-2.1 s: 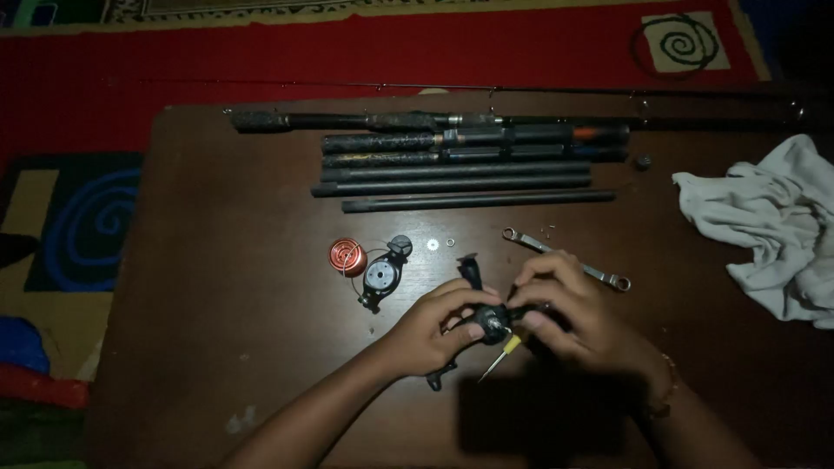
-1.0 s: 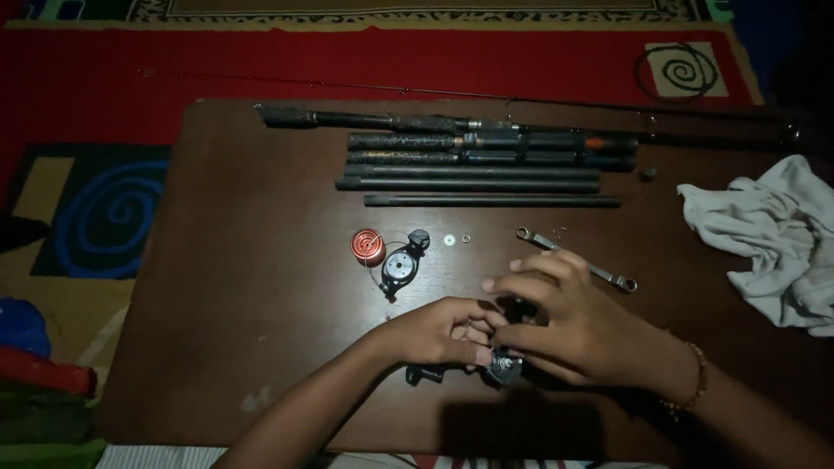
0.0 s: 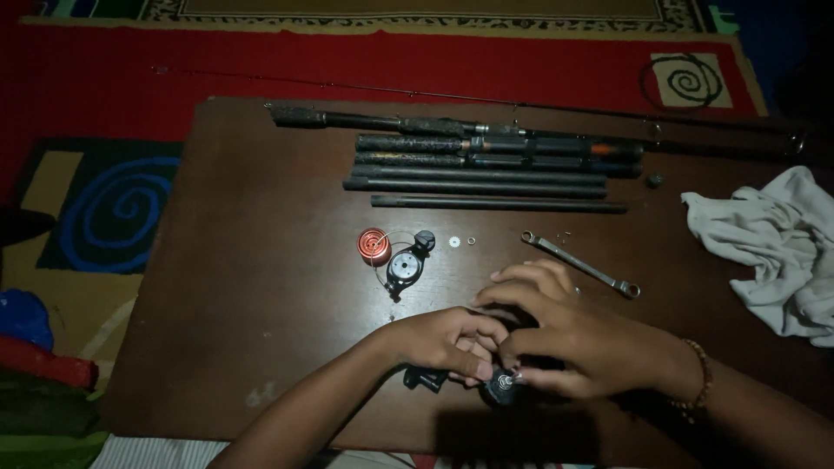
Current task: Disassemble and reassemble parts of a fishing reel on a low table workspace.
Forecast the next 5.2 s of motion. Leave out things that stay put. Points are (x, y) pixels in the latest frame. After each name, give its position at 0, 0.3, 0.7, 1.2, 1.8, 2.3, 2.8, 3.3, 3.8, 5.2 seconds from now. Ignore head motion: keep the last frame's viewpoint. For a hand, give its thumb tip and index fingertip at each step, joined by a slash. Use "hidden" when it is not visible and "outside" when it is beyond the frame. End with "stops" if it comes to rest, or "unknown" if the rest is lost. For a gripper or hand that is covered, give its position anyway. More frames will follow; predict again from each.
left hand: (486, 377)/(503, 363) (485, 376)/(506, 364) (486, 376)/(507, 361) (485, 375)/(504, 365) (486, 373)/(501, 362) (490, 371)/(501, 362) (491, 376)/(506, 363) (489, 372)/(509, 357) (491, 373)/(510, 360) (500, 381)/(516, 376)
right hand: (524, 380)/(521, 368) (531, 374)/(536, 362) (540, 378)/(530, 362) (533, 380)/(516, 374) (523, 387)/(498, 385) (516, 372)/(501, 368) (518, 374)/(510, 374) (531, 381)/(504, 373) (529, 380)/(509, 380) (527, 389)/(513, 374)

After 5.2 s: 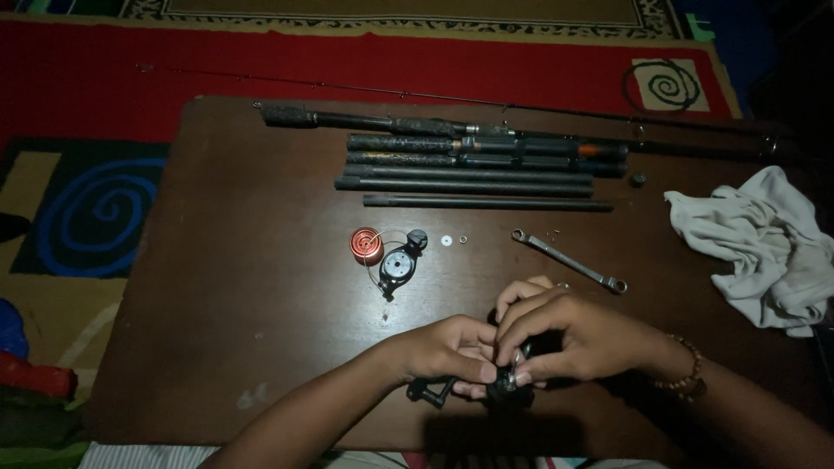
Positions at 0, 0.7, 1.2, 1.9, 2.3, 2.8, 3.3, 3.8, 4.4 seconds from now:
black fishing reel body with crank handle: (507, 379) (507, 381) (508, 377) (512, 369) (507, 349) (483, 307) (469, 298) (467, 292) (476, 300)
left hand: (493, 378)/(509, 374) (493, 379)/(511, 373) (492, 369)/(510, 362) (499, 358)/(527, 351) (493, 342)/(516, 331) (469, 301)/(491, 286) (455, 296)/(472, 280) (458, 292)/(471, 273) (472, 305)/(481, 278)
right hand: (521, 386)/(506, 371) (524, 388)/(502, 380) (524, 382)/(522, 386) (522, 377)/(498, 359) (517, 361)/(485, 314) (517, 320)/(504, 252) (567, 291)/(516, 241) (518, 313)/(510, 296) (496, 315)/(495, 306)

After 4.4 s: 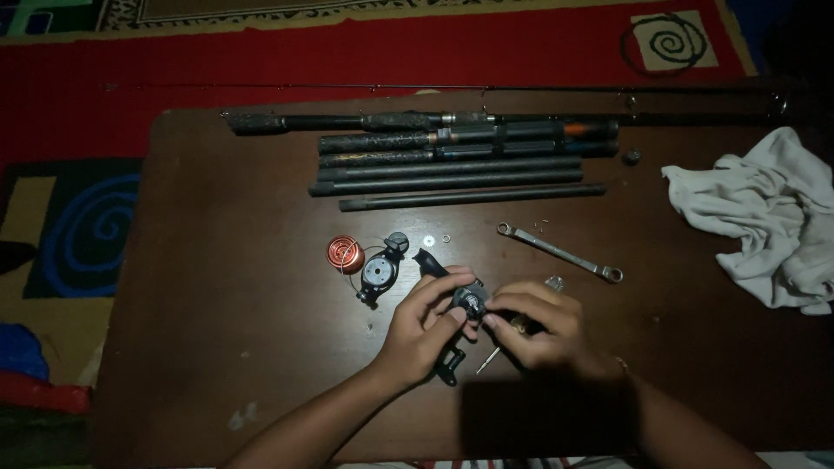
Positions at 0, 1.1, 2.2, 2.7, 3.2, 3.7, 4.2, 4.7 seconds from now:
left hand: (462, 310)/(471, 279) (468, 320)/(478, 288) (458, 316)/(460, 307) (464, 320)/(460, 310) (463, 319)/(465, 306) (465, 315)/(464, 303) (464, 313)/(468, 294) (463, 310)/(464, 294)
right hand: (490, 316)/(489, 307) (488, 321)/(479, 305) (479, 324)/(472, 306) (478, 327)/(474, 311) (479, 323)/(476, 309) (481, 317)/(476, 305) (485, 310)/(480, 296) (486, 312)/(477, 296)

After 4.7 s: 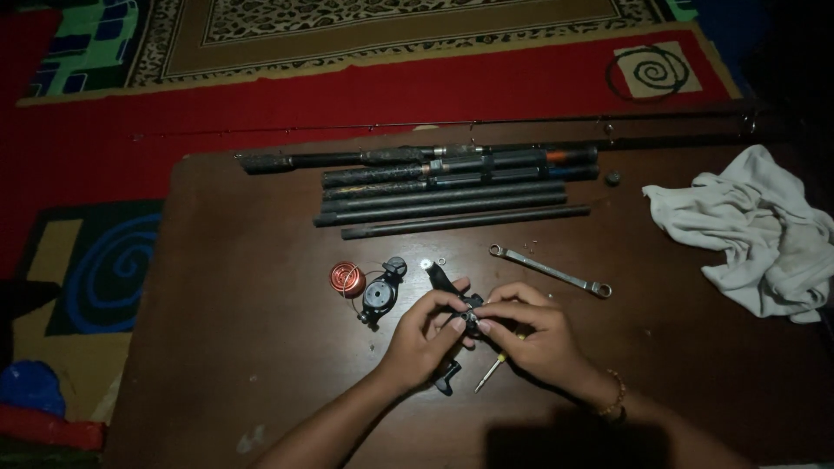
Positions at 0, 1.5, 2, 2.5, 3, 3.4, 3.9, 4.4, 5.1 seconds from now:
left hand: (462, 327)/(464, 312) (461, 333)/(464, 316) (462, 332)/(462, 319) (458, 335)/(461, 320) (455, 326)/(445, 309) (447, 304)/(435, 295) (445, 301)/(433, 276) (444, 306)/(444, 283) (446, 305)/(447, 285)
right hand: (485, 328)/(475, 313) (479, 333)/(478, 322) (479, 333)/(476, 322) (478, 334)/(475, 323) (477, 328)/(474, 323) (479, 323)/(480, 317) (484, 321)/(481, 303) (479, 322)/(476, 294) (476, 323)/(475, 297)

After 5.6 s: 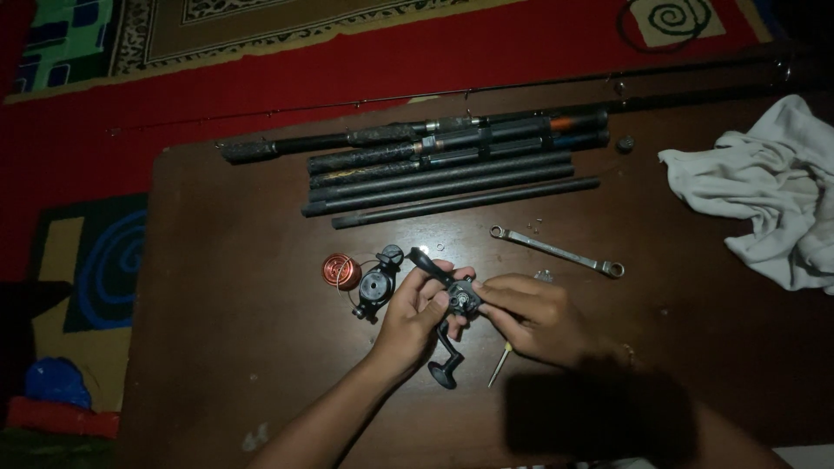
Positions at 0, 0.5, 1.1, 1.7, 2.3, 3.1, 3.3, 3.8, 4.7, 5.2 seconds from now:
black fishing reel body with crank handle: (461, 298) (461, 300) (460, 302) (459, 302) (460, 304) (463, 303) (463, 304) (461, 308) (462, 315) (464, 315)
left hand: (446, 290)/(450, 265) (472, 324)/(451, 260) (475, 326)/(456, 267) (474, 322)/(455, 271) (475, 324)/(457, 273) (470, 330)/(457, 263) (449, 316)/(457, 265) (456, 321)/(459, 267) (460, 332)/(471, 275) (453, 322)/(471, 276)
right hand: (486, 304)/(475, 293) (483, 310)/(476, 297) (485, 311)/(476, 296) (481, 311)/(471, 302) (483, 314)/(474, 307) (486, 313)/(475, 298) (484, 312)/(471, 296) (482, 318)/(464, 304) (484, 329)/(466, 318) (484, 330)/(464, 319)

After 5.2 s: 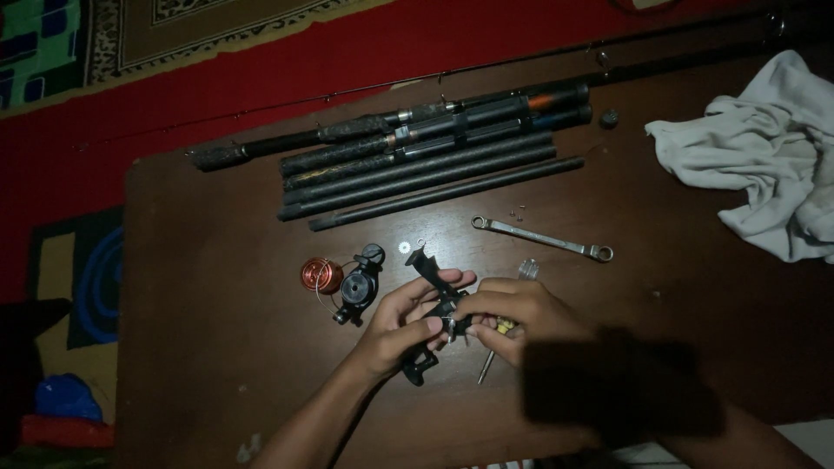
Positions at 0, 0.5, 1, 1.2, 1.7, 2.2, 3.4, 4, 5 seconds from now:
black fishing reel body with crank handle: (451, 315) (449, 315) (449, 314) (449, 314) (447, 318) (443, 305) (449, 307) (455, 314) (475, 304)
left hand: (439, 323)/(457, 274) (436, 327)/(455, 272) (425, 304)/(456, 270) (427, 291)/(454, 275) (432, 287)/(447, 291) (420, 280)/(437, 282) (431, 291)/(443, 282) (430, 292)/(448, 286) (432, 298)/(449, 272)
right hand: (472, 330)/(451, 320) (471, 325)/(455, 322) (469, 326)/(458, 309) (469, 327)/(455, 302) (469, 330)/(451, 310) (464, 321)/(460, 286) (450, 340)/(453, 284) (450, 325)/(454, 297) (469, 316)/(469, 286)

